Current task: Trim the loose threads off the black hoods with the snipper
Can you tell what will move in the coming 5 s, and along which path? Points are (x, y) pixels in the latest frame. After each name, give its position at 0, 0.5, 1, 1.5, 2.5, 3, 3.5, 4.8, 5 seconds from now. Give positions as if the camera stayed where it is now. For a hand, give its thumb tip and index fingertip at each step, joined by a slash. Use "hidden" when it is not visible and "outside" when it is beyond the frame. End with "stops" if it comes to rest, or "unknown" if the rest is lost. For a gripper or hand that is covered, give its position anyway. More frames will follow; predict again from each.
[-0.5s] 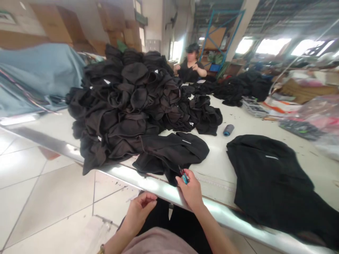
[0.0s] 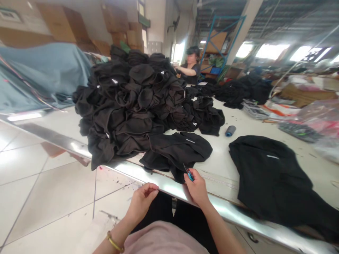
blue thread snipper: (189, 174) (192, 174) (195, 168) (204, 160) (216, 162) (216, 164) (229, 166) (212, 195) (216, 196)
black hood with white logo: (176, 153) (177, 153) (183, 153) (189, 157) (189, 180) (190, 181) (197, 170) (206, 166) (208, 169)
left hand: (158, 190)/(158, 190) (145, 172)/(145, 170) (179, 179)/(179, 182) (170, 175)/(164, 160) (169, 158)/(175, 162) (174, 182)/(171, 187) (177, 166)/(179, 168) (190, 152)/(192, 153) (191, 157)/(192, 157)
right hand: (186, 174)/(185, 172) (186, 173)/(186, 172) (185, 169)/(188, 162) (193, 163)/(194, 160) (208, 162)/(210, 162) (210, 162)/(211, 163) (219, 165)/(221, 163) (207, 193)/(207, 189) (207, 195)/(208, 188)

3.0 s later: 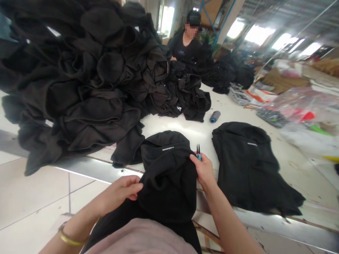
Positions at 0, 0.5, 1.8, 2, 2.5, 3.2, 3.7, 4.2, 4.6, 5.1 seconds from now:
blue thread snipper: (199, 154) (212, 158) (191, 190) (195, 192) (185, 187) (187, 185) (185, 196) (183, 196) (184, 192) (183, 189)
black hood with white logo: (168, 176) (176, 164) (187, 157) (190, 161) (183, 162) (186, 162) stops
left hand: (146, 183)/(144, 188) (152, 162)/(156, 163) (171, 142)/(173, 143) (171, 148)/(172, 147) (160, 193)/(160, 189) (170, 182)/(167, 178) (166, 179)/(163, 173) (163, 180)/(161, 173) (163, 179)/(161, 173) (168, 178)/(167, 172)
right hand: (192, 152)/(193, 152) (202, 157)/(204, 154) (186, 189)/(187, 182) (186, 191)/(188, 182) (175, 189)/(176, 181) (188, 188)/(184, 183) (182, 199)/(181, 189) (181, 201)/(179, 194) (183, 195)/(181, 192) (175, 191)/(178, 182)

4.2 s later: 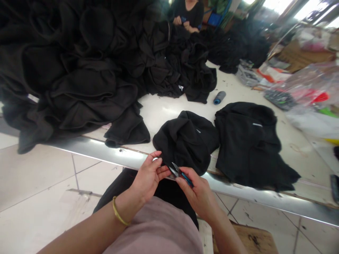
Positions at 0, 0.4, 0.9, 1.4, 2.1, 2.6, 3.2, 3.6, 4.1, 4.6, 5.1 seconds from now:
blue thread snipper: (182, 174) (183, 170) (182, 168) (181, 167) (178, 166) (179, 166) (179, 165) (180, 167) (177, 165) (193, 164) (181, 165)
left hand: (162, 159)/(160, 153) (162, 158)/(160, 153) (166, 157)/(166, 152) (170, 162)/(166, 150) (171, 163)/(166, 150) (170, 159)/(166, 152) (171, 157)/(168, 155) (174, 161)/(168, 154) (175, 165)/(171, 158) (170, 163)/(167, 157) (170, 124)/(173, 115)
right hand: (179, 178)/(178, 172) (182, 173)/(179, 170) (174, 169)/(177, 161) (177, 169)/(176, 165) (175, 167)/(173, 169) (177, 168)/(175, 168) (178, 167)/(176, 170) (177, 168)/(175, 168) (177, 168)/(175, 170) (182, 162)/(186, 152) (178, 170)/(173, 163)

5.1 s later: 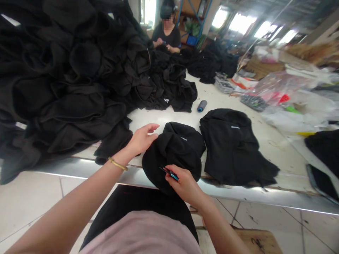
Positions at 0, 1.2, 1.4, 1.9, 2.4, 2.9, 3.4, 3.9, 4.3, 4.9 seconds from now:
blue thread snipper: (171, 174) (199, 153) (197, 178) (182, 144) (203, 141) (212, 124) (288, 124) (233, 113) (230, 103) (216, 151)
black hood with white logo: (174, 155) (157, 150) (158, 161) (139, 162) (161, 161) (174, 153) (242, 148) (233, 154) (233, 148) (234, 146)
left hand: (157, 135)/(159, 128) (114, 147)/(113, 150) (117, 175)/(116, 177) (100, 157)/(87, 141) (108, 151)/(109, 148) (148, 147)/(148, 144) (221, 160)/(213, 143) (217, 169)/(211, 156) (222, 165)/(218, 164) unknown
right hand: (169, 179)/(164, 173) (188, 154)/(192, 146) (191, 180)/(190, 171) (176, 144)/(178, 141) (196, 139)/(199, 137) (205, 130)/(205, 131) (277, 123)/(286, 119) (234, 118)/(229, 109) (230, 111)/(227, 106) (219, 149)/(213, 141)

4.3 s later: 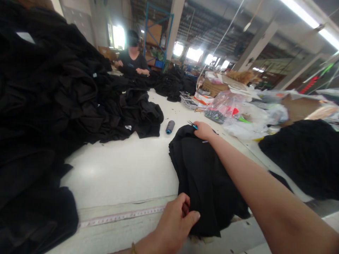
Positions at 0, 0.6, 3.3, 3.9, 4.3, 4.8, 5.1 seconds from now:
blue thread snipper: (193, 126) (186, 195) outside outside (117, 251) (119, 253) (121, 252)
black hood with white tag: (42, 219) (42, 219) (101, 249) outside stops
right hand: (195, 134)/(191, 129) (188, 190)/(181, 181) outside outside/(113, 236) outside/(117, 249) outside/(120, 245) outside/(118, 245)

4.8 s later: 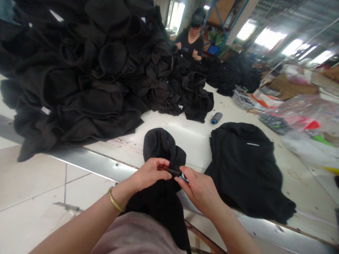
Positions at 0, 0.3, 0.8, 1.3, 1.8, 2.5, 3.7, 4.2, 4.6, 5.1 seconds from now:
blue thread snipper: (181, 175) (183, 174) (185, 174) (187, 175) (186, 176) (188, 165) (185, 178) (183, 178) (197, 176) (203, 158)
left hand: (173, 178)/(175, 173) (172, 178)/(175, 173) (176, 172)/(175, 163) (180, 176)/(175, 165) (180, 177)/(175, 165) (179, 176)/(173, 162) (179, 179)/(180, 167) (177, 180)/(181, 168) (180, 180)/(181, 167) (181, 183)/(182, 166)
right hand: (179, 177)/(180, 173) (181, 177)/(180, 171) (183, 176)/(182, 172) (184, 178)/(185, 173) (185, 180)/(186, 177) (185, 167)/(186, 166) (186, 182)/(187, 180) (185, 183)/(188, 185) (188, 180)/(191, 173) (196, 156)/(200, 153)

